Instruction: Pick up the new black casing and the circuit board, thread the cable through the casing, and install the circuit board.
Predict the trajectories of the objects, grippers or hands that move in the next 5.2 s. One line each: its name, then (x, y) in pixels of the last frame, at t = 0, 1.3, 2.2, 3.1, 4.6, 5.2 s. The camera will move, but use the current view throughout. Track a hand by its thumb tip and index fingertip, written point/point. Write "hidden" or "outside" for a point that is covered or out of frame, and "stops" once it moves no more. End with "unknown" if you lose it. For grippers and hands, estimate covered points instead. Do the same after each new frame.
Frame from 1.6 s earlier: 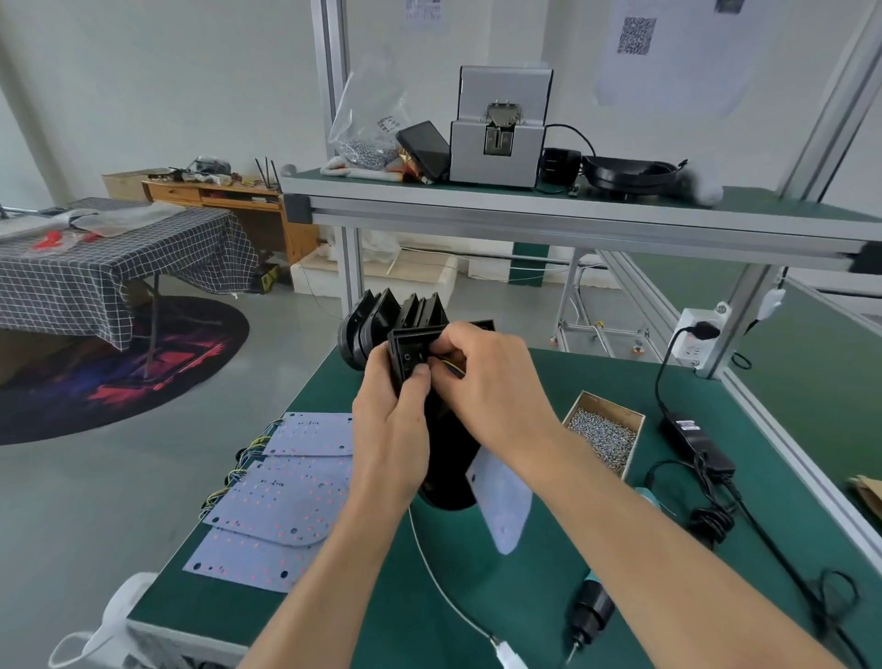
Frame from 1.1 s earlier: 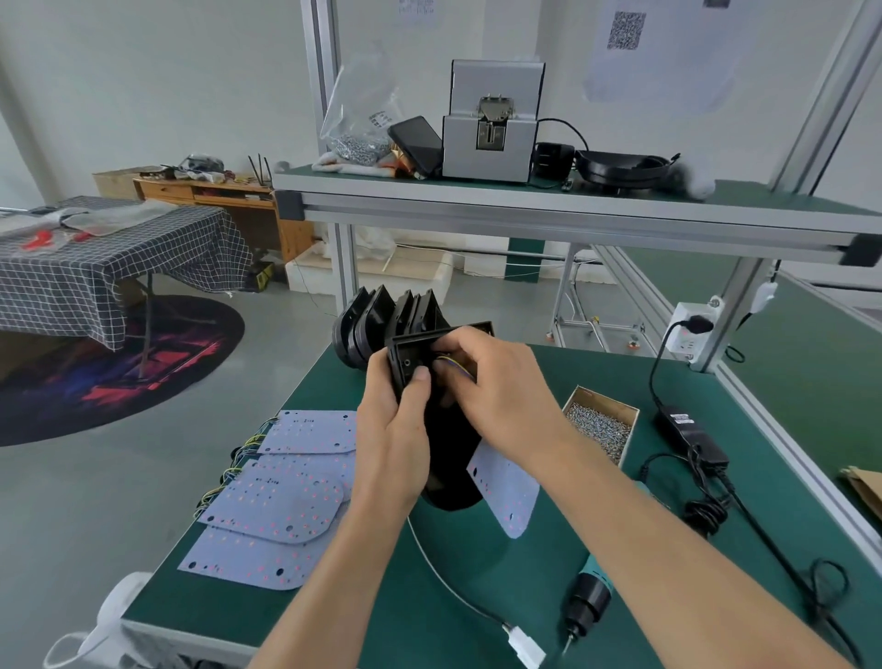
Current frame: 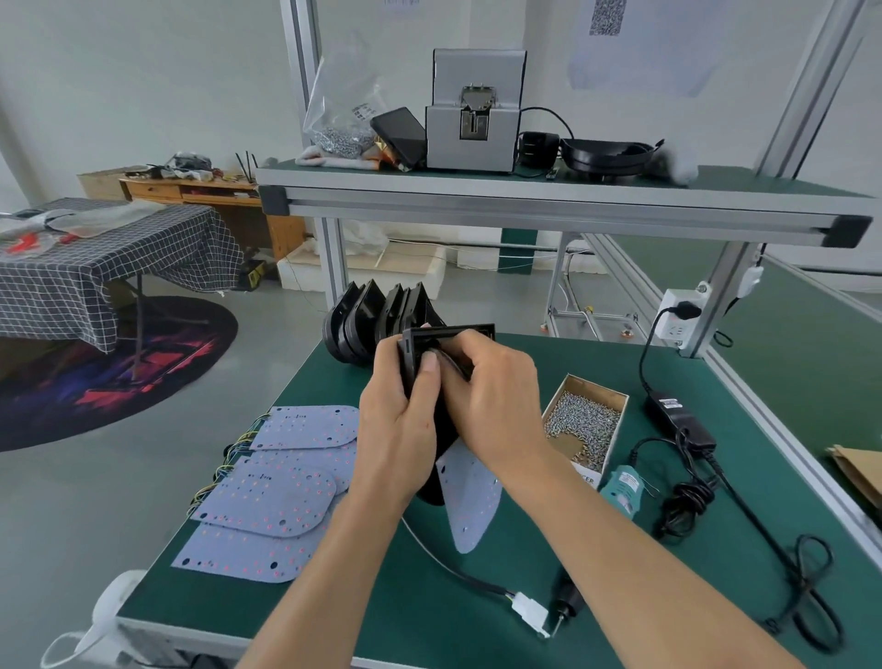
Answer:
black plastic casing: (441, 418) (446, 419) (445, 404) (475, 444) (504, 441) (497, 452)
white LED circuit board: (469, 492) (493, 488) (494, 479) (474, 424) (501, 444) (497, 454)
black cable with white connector: (448, 568) (451, 558) (444, 555) (438, 577) (410, 589) (411, 595)
left hand: (430, 356)/(435, 357) (427, 355)/(439, 355) (418, 341)/(440, 333) (431, 352)/(458, 361) (461, 404)/(487, 390) (474, 384)/(467, 368)
right hand: (434, 350)/(440, 365) (440, 357)/(423, 357) (519, 362)/(515, 343) (474, 366)/(476, 352) (516, 376)/(519, 353) (500, 387)/(507, 363)

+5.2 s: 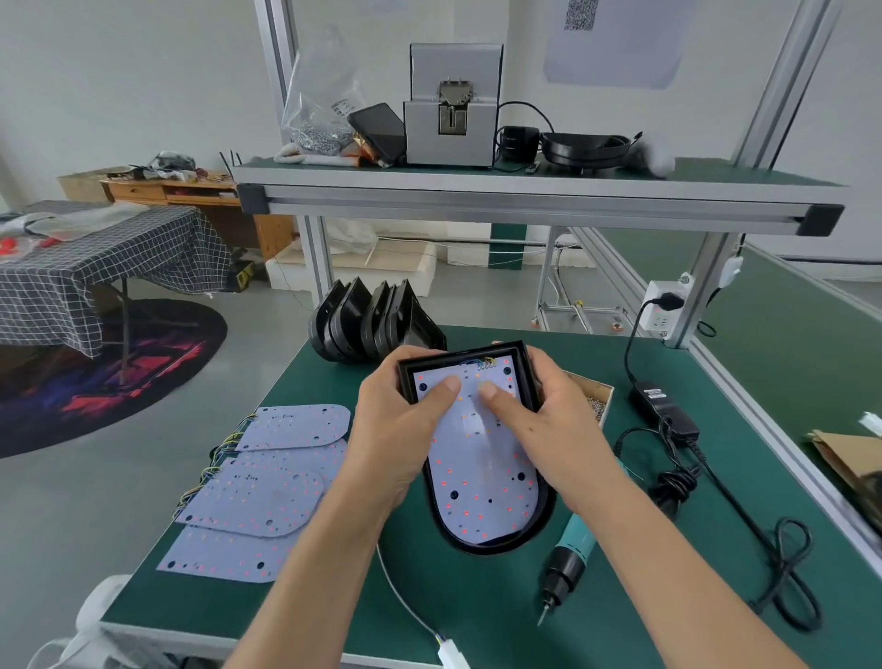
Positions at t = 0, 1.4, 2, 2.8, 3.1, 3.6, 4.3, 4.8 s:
black plastic casing: (478, 446) (498, 439) (514, 443) (541, 462) (535, 479) (558, 509) (520, 508) (493, 505)
white LED circuit board: (478, 448) (497, 442) (529, 445) hidden hidden hidden hidden hidden
black cable with white connector: (394, 590) (389, 587) (382, 626) (331, 430) (372, 414) (485, 400) (366, 627) (377, 623)
left hand: (455, 380)/(448, 363) (441, 374)/(475, 362) (469, 388)/(478, 393) (510, 398)/(509, 389) (519, 417)/(511, 377) (499, 401)/(492, 405) (505, 395)/(499, 401) (499, 385)/(496, 399)
right hand: (481, 381)/(487, 357) (502, 372)/(506, 351) (524, 382)/(515, 360) (508, 390)/(488, 364) (519, 418)/(515, 428) (537, 438)/(523, 441) (500, 423)/(477, 406) (482, 435)/(464, 435)

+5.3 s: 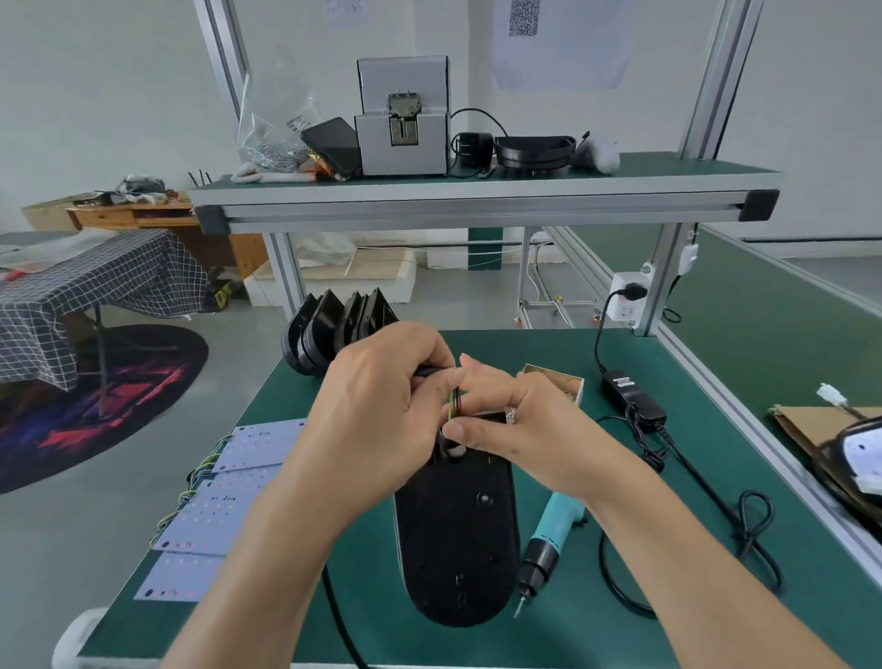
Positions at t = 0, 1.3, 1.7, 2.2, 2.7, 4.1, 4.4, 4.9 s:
black plastic casing: (456, 517) (483, 509) (437, 499) (452, 505) (430, 502) (508, 471) (511, 472) (497, 475)
black cable with white connector: (336, 614) (338, 626) (347, 625) (350, 611) (370, 497) (364, 607) (377, 605) (382, 581)
left hand: (446, 372)/(442, 383) (420, 362)/(421, 376) (433, 362)/(429, 378) (432, 358)/(432, 380) (365, 327)/(380, 345) (458, 406)/(453, 374) (466, 406)/(463, 373) (461, 403)/(460, 370)
right hand: (444, 433)/(431, 427) (457, 437)/(442, 417) (453, 436)/(441, 423) (478, 450)/(458, 426) (487, 416)/(456, 401) (499, 356)/(463, 362) (495, 356)/(461, 366) (491, 377)/(458, 349)

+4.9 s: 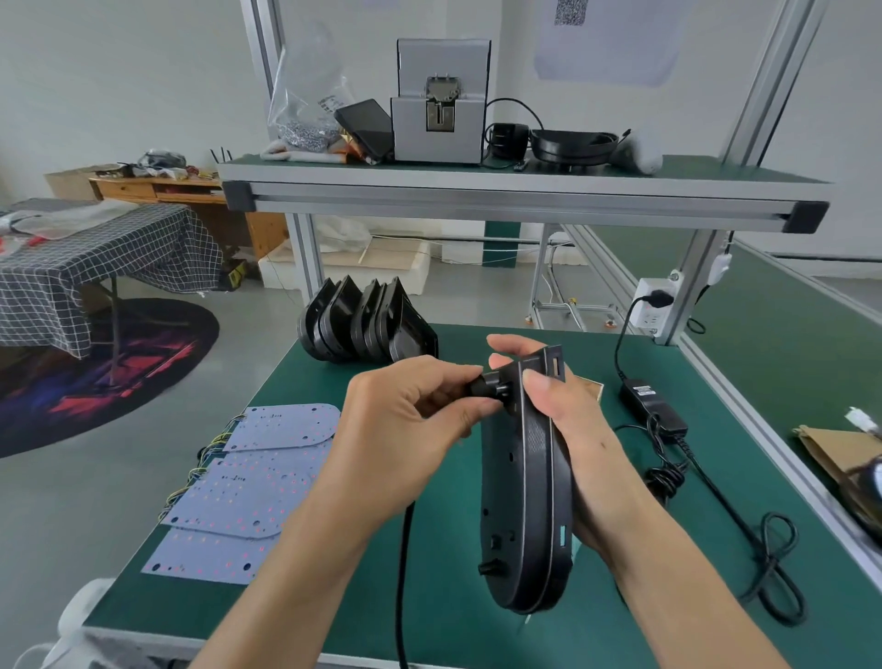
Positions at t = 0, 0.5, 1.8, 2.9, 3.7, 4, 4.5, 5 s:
black plastic casing: (526, 479) (520, 490) (524, 488) (512, 492) (508, 504) (513, 502) (535, 500) hidden
black cable with white connector: (402, 579) (388, 616) (388, 604) (369, 619) (348, 661) (364, 644) (435, 591) hidden
left hand: (491, 401)/(493, 366) (484, 410)/(487, 396) (477, 411)/(492, 376) (465, 433)/(465, 457) (498, 420)/(472, 461) (503, 423)/(486, 472) (470, 389)/(479, 441) (399, 398)/(441, 388)
right hand: (527, 376)/(491, 344) (524, 388)/(491, 355) (517, 417)/(489, 351) (504, 460)/(484, 399) (503, 463)/(490, 442) (513, 471)/(499, 446) (531, 497)/(543, 359) unknown

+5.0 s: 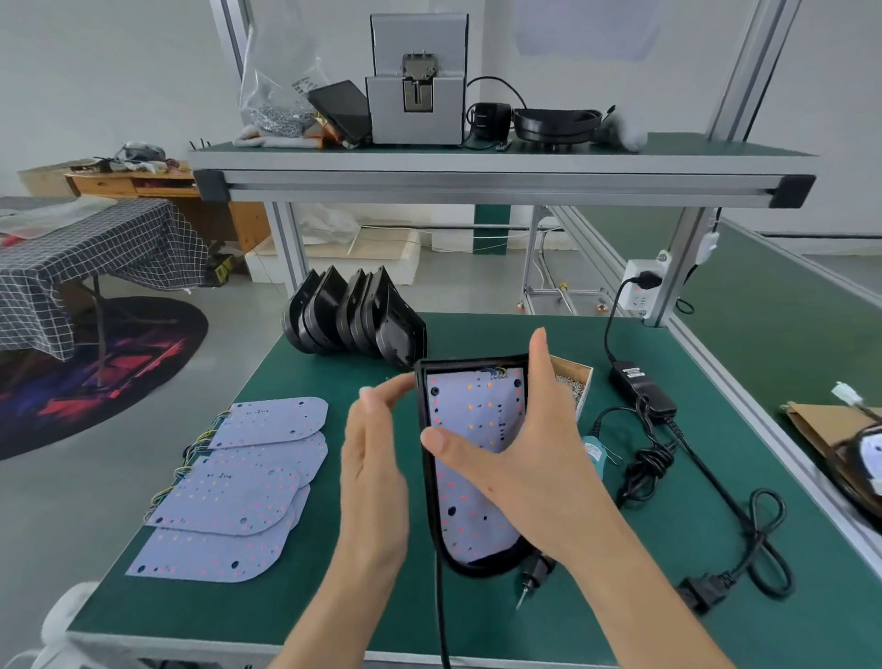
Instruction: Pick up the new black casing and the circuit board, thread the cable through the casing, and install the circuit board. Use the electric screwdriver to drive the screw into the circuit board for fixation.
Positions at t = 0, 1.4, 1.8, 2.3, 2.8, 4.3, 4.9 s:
black plastic casing: hidden (476, 431) (464, 457) (444, 463) (486, 477) (511, 498) (511, 498)
white LED circuit board: hidden (475, 435) (463, 459) (443, 466) (483, 480) (512, 511) (512, 511)
black cable with white connector: hidden (440, 607) (439, 630) (413, 659) (368, 536) hidden hidden
teal electric screwdriver: (540, 563) (540, 563) (540, 563) (559, 514) (575, 508) (629, 507) (626, 510)
left hand: (378, 388)/(424, 377) (454, 463)/(458, 455) (452, 478)/(452, 468) (430, 482)/(436, 472) (461, 493)/(469, 488) (544, 418)/(553, 408) (544, 412)/(549, 408)

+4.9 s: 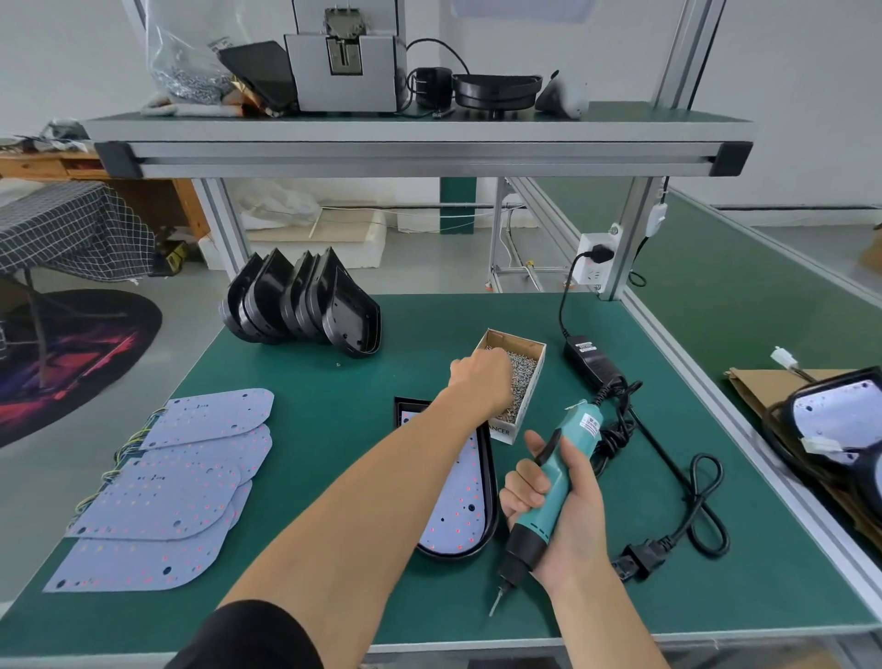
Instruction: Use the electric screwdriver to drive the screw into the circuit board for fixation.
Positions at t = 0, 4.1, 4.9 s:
white LED circuit board: (458, 492) (458, 492) (437, 481)
teal electric screwdriver: (551, 490) (626, 463) (535, 467)
small silver screw: hidden (460, 499) (438, 527)
left hand: (497, 391)/(502, 386) (388, 496)/(376, 500) (425, 500)/(407, 519)
right hand: (552, 438)/(524, 438) (608, 403)/(596, 417) (513, 415)/(513, 432)

